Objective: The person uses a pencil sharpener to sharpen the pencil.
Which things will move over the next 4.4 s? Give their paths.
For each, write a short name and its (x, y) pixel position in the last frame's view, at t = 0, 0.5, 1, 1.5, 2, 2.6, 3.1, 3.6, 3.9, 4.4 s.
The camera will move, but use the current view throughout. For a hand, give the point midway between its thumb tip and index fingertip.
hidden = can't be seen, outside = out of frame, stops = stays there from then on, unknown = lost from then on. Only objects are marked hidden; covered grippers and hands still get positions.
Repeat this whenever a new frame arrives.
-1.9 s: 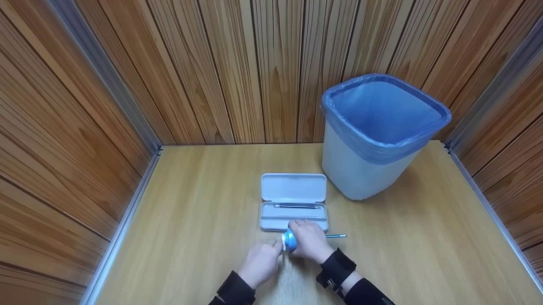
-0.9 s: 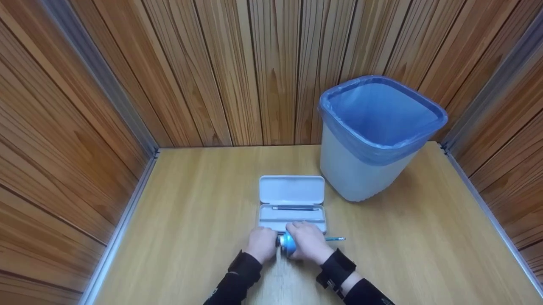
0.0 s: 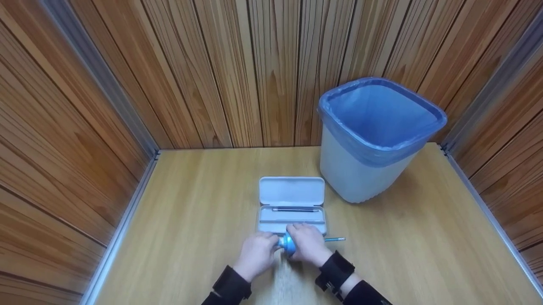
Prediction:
left hand: (284, 244) (282, 264) (278, 259) (276, 235) (282, 237) (281, 265) (277, 250) (276, 231) (280, 234) (281, 260)

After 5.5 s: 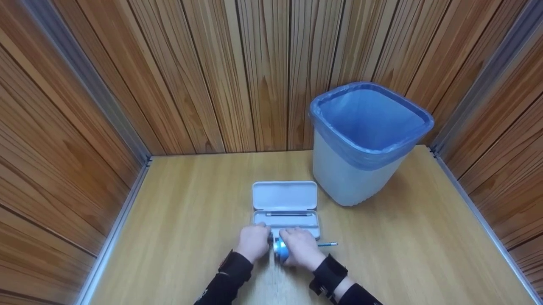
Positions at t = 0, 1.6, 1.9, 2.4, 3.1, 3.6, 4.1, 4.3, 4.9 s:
left hand: (271, 237) (272, 259) (272, 241) (273, 238) (274, 271) (273, 259) (271, 237) (272, 238) (274, 265)

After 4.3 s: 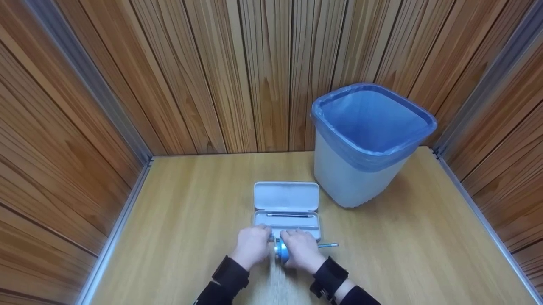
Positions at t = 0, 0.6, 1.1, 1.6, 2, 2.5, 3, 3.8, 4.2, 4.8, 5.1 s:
left hand: (272, 240) (274, 267) (273, 269) (270, 243) (273, 239) (274, 262) (276, 273) (272, 238) (275, 249) (275, 270) (273, 268)

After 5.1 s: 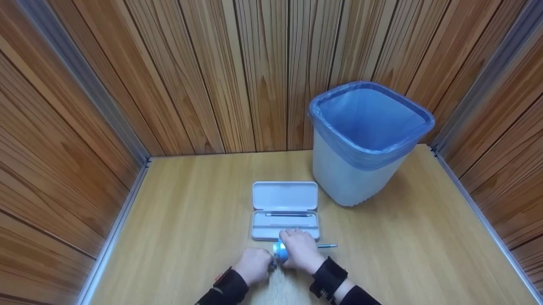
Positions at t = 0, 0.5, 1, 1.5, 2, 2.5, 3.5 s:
left hand: (272, 268) (270, 238) (273, 249) (274, 270) (271, 254) (271, 237) (274, 272)

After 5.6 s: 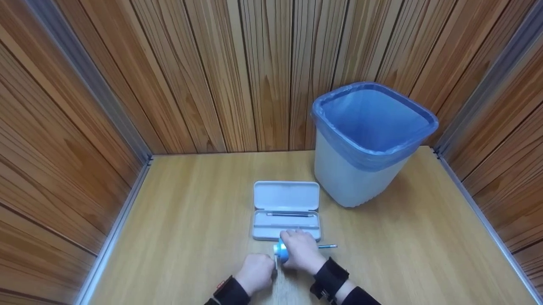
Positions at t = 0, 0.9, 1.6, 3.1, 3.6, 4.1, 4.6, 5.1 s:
left hand: (274, 275) (271, 239) (274, 268) (269, 242) (275, 249) (273, 272) (271, 266) (270, 237)

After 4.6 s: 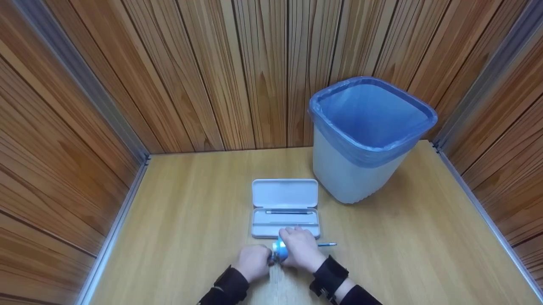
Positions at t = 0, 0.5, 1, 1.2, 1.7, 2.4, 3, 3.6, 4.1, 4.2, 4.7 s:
left hand: (271, 264) (269, 235) (274, 254) (274, 264) (272, 265) (274, 243) (274, 267) (274, 261) (302, 246) (302, 249) (301, 251)
right hand: (285, 252) (284, 251) (285, 251) (285, 252) (285, 252) (285, 251) (285, 252) (285, 239) (312, 246) (311, 248) (320, 249)

